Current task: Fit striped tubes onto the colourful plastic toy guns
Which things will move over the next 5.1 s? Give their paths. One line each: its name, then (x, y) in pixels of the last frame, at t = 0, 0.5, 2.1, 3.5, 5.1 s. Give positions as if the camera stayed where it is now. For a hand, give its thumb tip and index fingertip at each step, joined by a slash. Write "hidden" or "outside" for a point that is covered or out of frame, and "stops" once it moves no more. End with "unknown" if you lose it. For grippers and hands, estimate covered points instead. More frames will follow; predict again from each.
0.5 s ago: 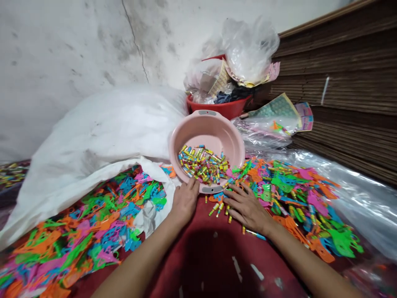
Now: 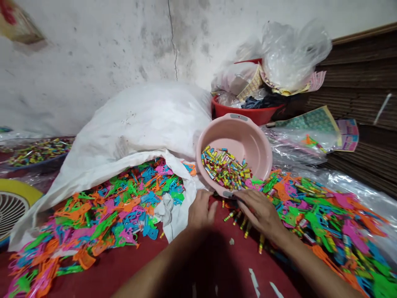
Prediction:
left hand: (214, 201)/(214, 192) (217, 188)/(213, 184) unknown
right hand: (240, 200)/(232, 191) (207, 164)/(210, 156) (203, 210)/(199, 198) (204, 241)/(194, 236) (181, 248)/(183, 256)

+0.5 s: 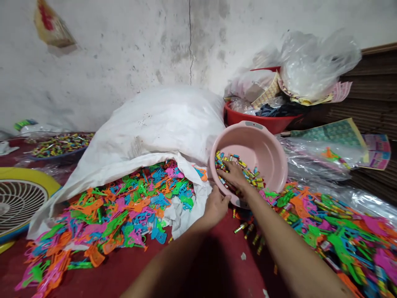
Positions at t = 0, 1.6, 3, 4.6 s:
right hand: (218, 171)/(222, 163) (214, 220)/(210, 206) (214, 254)/(203, 246) (191, 259)/(193, 268)

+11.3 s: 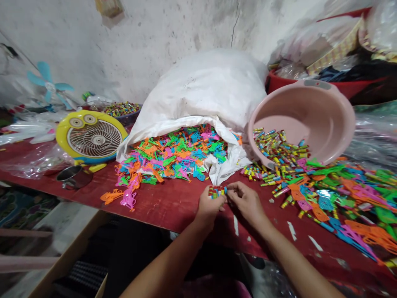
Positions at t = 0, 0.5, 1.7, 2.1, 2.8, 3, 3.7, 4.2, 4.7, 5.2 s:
bunch of striped tubes: (217, 192) (216, 193) (222, 195) (217, 194) (215, 191) (214, 190) (203, 193) (198, 193) (188, 205) (167, 192)
left hand: (229, 196)/(222, 191) (229, 197)/(222, 193) (233, 205)/(230, 195) (229, 201)/(224, 195) (229, 191)/(222, 187) (228, 189)/(220, 187) (216, 187)/(212, 188) (210, 188)/(205, 189) (202, 214)/(203, 196) (175, 193)/(171, 185)
right hand: (228, 191)/(227, 190) (251, 201)/(250, 197) (235, 195)/(225, 186) (253, 171)/(242, 170) (234, 189)/(231, 191) (226, 196)/(224, 197) (229, 189)/(225, 188) (210, 204)/(207, 192) (193, 219)/(183, 198) (181, 171)/(180, 162)

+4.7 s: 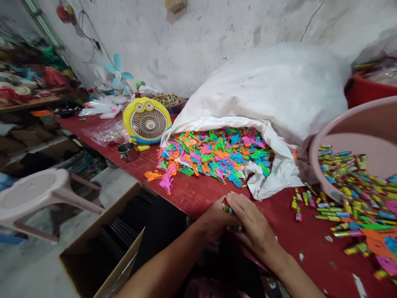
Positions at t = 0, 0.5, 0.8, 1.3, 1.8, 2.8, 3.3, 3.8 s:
bunch of striped tubes: (228, 209) (205, 189) (203, 187) (230, 197) (246, 197) (256, 207) (267, 218) (256, 209)
green and pink plastic toy guns: hidden hidden (221, 172) (255, 215) (268, 218) (285, 217) (290, 219) hidden
left hand: (247, 225)/(245, 206) (215, 193)/(208, 183) (215, 191)/(206, 182) (244, 205)/(233, 192) (267, 208)/(253, 193) (268, 218)/(261, 201) (265, 226)/(271, 208) (268, 220)/(261, 202)
right hand: (230, 224)/(227, 201) (219, 172)/(219, 162) (218, 174)/(219, 172) (264, 216)/(251, 205) (280, 225)/(272, 217) (281, 222)/(279, 228) (284, 220)/(281, 233) unknown

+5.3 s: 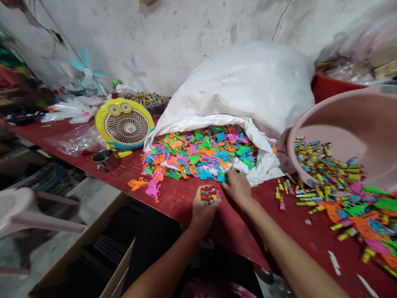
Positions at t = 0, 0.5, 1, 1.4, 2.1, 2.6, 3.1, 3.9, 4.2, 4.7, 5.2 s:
bunch of striped tubes: (208, 195) (221, 196) (232, 202) (236, 203) (238, 207) (238, 207) (201, 190) (206, 187) (223, 195) (229, 197) (229, 198)
blue and green plastic toy guns: (223, 176) (240, 197) (268, 205) (267, 206) (266, 208) (277, 211) hidden hidden hidden hidden hidden
blue plastic toy guns: hidden hidden hidden hidden hidden hidden hidden (221, 188) (243, 210) (262, 198) (260, 203)
left hand: (221, 198)/(212, 189) (236, 202)/(226, 192) (249, 211)/(238, 199) (250, 216)/(241, 203) (255, 220)/(246, 208) (253, 217)/(243, 206) (215, 192)/(207, 187) (218, 190)/(213, 188) (238, 205)/(233, 198) (245, 207)/(237, 196) (247, 209)/(240, 198)
right hand: (225, 181)/(226, 177) (237, 203)/(243, 189) (262, 212)/(266, 203) (262, 211)/(268, 205) (261, 213)/(265, 206) (275, 213)/(277, 209) (267, 193)/(264, 186) (231, 201)/(229, 203) (246, 208)/(234, 194) (259, 203)/(259, 209) (258, 207)/(257, 215)

